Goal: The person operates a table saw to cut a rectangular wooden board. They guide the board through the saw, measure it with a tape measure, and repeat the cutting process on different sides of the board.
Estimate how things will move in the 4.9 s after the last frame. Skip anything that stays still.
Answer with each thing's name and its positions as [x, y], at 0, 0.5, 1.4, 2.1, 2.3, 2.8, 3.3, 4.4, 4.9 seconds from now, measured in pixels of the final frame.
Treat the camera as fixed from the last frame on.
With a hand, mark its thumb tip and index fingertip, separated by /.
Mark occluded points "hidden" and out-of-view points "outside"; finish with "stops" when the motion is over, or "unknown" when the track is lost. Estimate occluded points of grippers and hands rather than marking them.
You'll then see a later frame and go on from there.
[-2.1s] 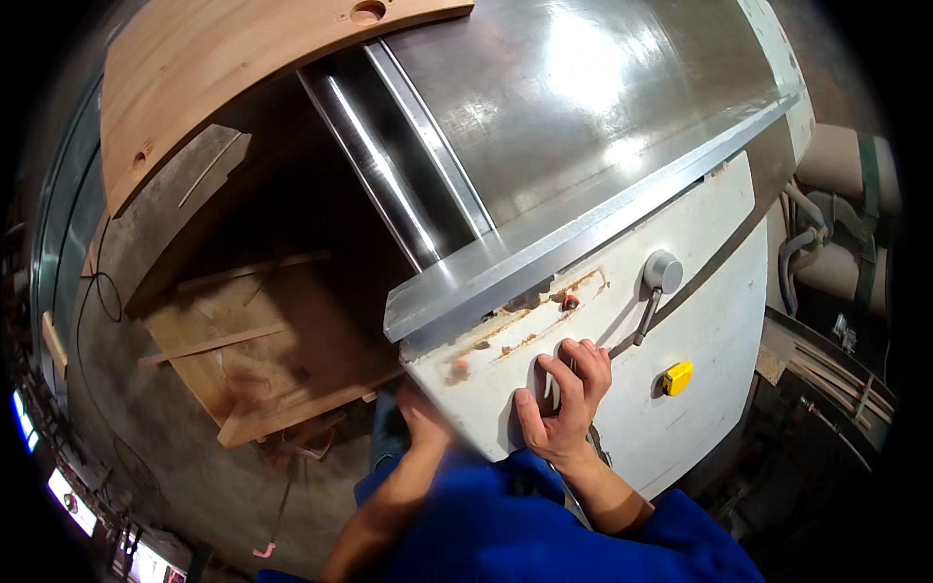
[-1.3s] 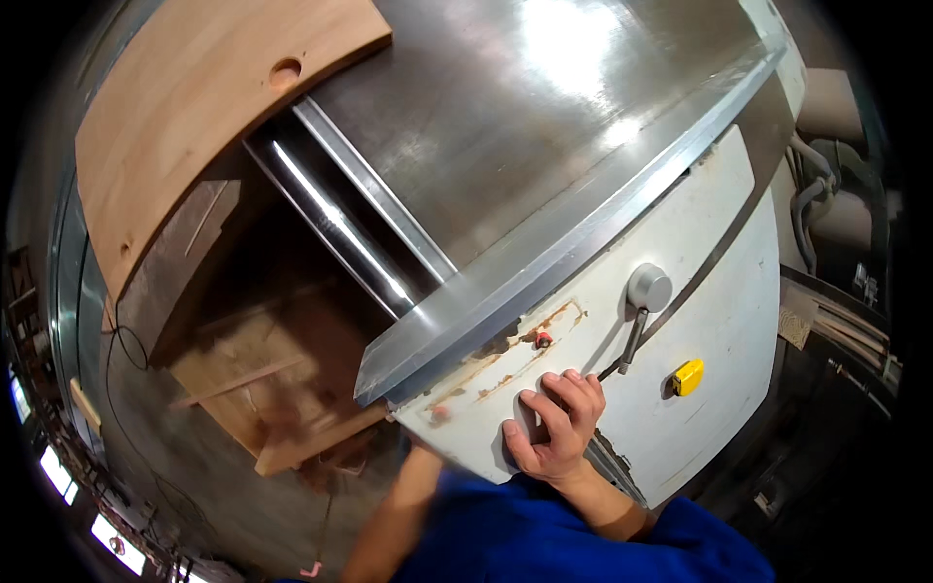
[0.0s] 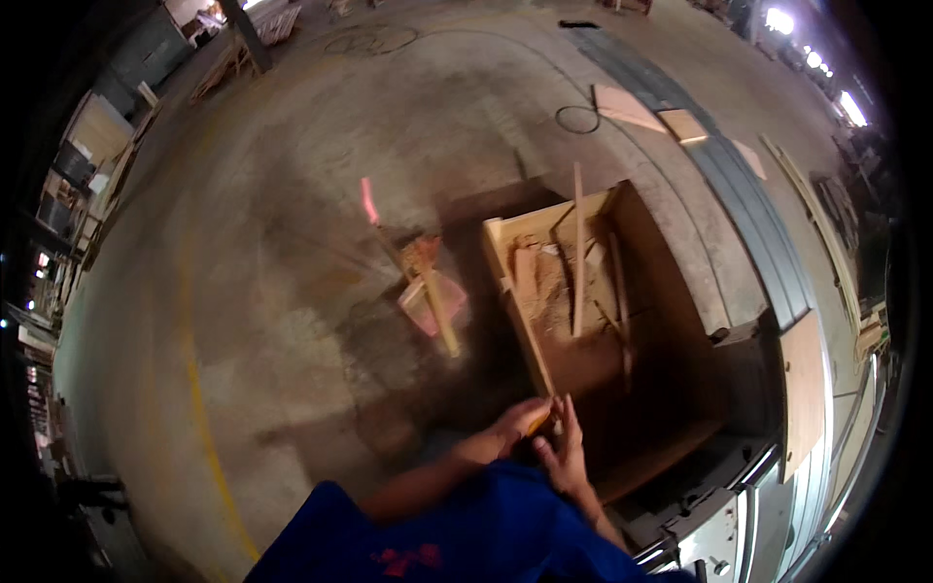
yellow tape measure: [541, 423] [362, 318] [354, 133] [480, 20] [500, 22] [573, 2] hidden [798, 220] [825, 303]
left hand: [546, 395]/[559, 405] [360, 308]/[372, 311] [356, 129]/[359, 135] [483, 24]/[479, 28] [500, 27]/[498, 30] [571, 6]/[573, 11] [632, 49]/[631, 49] [793, 223]/[794, 232] [817, 312]/[821, 329]
right hand: [537, 440]/[569, 398] [488, 281]/[495, 280] [469, 44]/[472, 50] [527, 13]/[528, 17] [552, 8]/[552, 10] [601, 17]/[601, 21] [663, 50]/[664, 55] [772, 180]/[770, 187] [784, 305]/[773, 305]

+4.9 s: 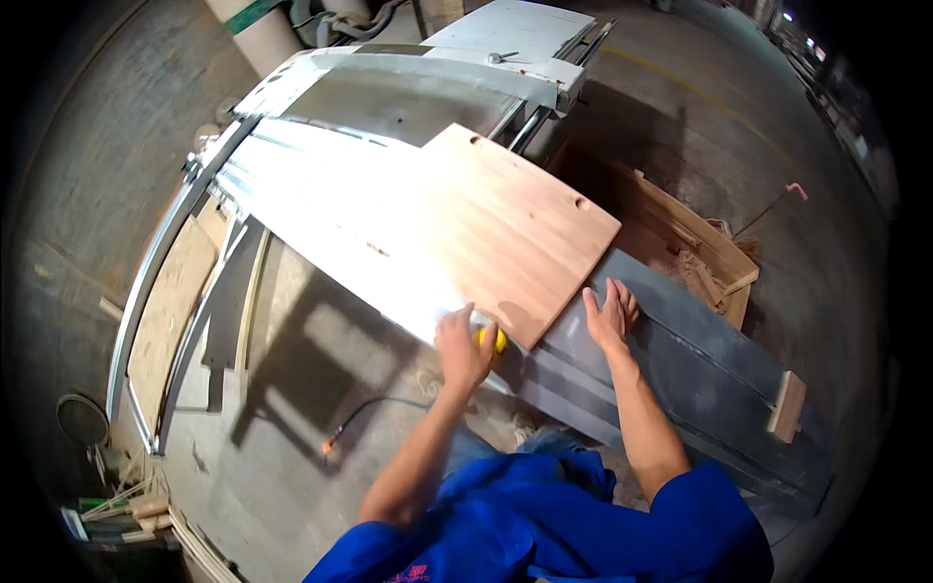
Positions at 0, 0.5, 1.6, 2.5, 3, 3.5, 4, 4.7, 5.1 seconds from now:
rectangular wooden board with two holes: [507, 230] [472, 170] [447, 115] [416, 109] [407, 107] [405, 107] [394, 101] [377, 102] [365, 101]
left hand: [495, 327]/[469, 304] [476, 255]/[453, 226] [467, 171]/[432, 153] [434, 158]/[400, 143] [423, 154]/[389, 140] [451, 170]/[411, 148] [431, 163]/[392, 143] [295, 220]/[276, 244] [293, 219]/[277, 240]
right hand: [589, 293]/[611, 281] [580, 206]/[595, 207] [551, 171]/[539, 139] [511, 154]/[484, 132] [498, 148]/[471, 127] [496, 146]/[470, 126] [473, 138]/[450, 120] [438, 130]/[417, 115] [422, 124]/[404, 111]

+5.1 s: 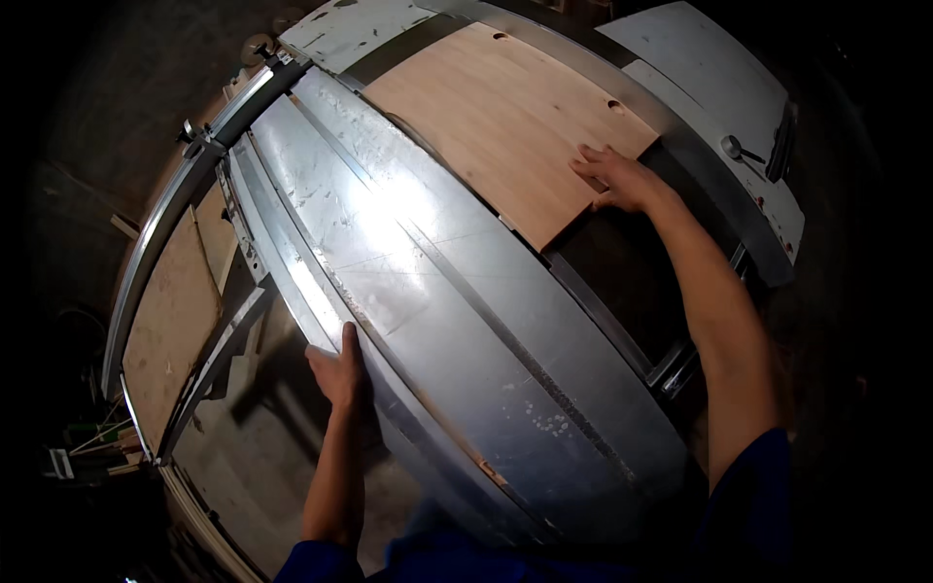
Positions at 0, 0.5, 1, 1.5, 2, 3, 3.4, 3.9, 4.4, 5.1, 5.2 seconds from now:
rectangular wooden board with two holes: [513, 122] [501, 114] [490, 107] [473, 99] [457, 93] [434, 84] [415, 75] [406, 72] [411, 75] [404, 65] [410, 62]
left hand: [350, 328]/[320, 341] [347, 320]/[319, 333] [343, 310]/[316, 325] [342, 306]/[312, 321] [339, 300]/[314, 314] [336, 298]/[309, 312] [340, 302]/[310, 315] [341, 303]/[310, 315] [281, 205]/[267, 199] [343, 57]/[336, 69] [344, 49]/[332, 64]
right hand: [599, 208]/[573, 164] [579, 188]/[551, 145] [573, 185]/[546, 141] unknown

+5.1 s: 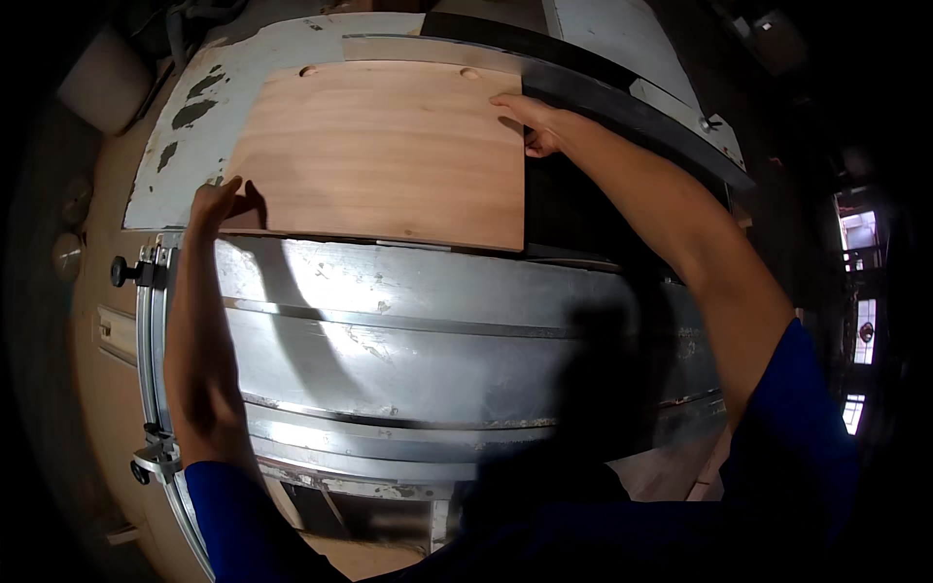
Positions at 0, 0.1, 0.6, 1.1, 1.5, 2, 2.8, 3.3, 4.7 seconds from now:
rectangular wooden board with two holes: [386, 149] [397, 142] [430, 125] [560, 457] [546, 504] [414, 515] [378, 494] [401, 521] [401, 521]
yellow tape measure: hidden hidden [735, 408] [735, 408] [735, 408] [735, 408] [688, 452] [646, 485] outside
left hand: [247, 173]/[239, 194] [248, 159]/[235, 190] [93, 314]/[131, 290] outside outside outside outside [608, 570]/[605, 562] outside
right hand: [496, 101]/[505, 117] [503, 94]/[512, 108] [759, 68]/[715, 63] [764, 484]/[770, 449] [737, 520]/[741, 493] [505, 504]/[505, 471] [723, 389]/[735, 376] [656, 483]/[647, 469] [275, 556]/[277, 544]

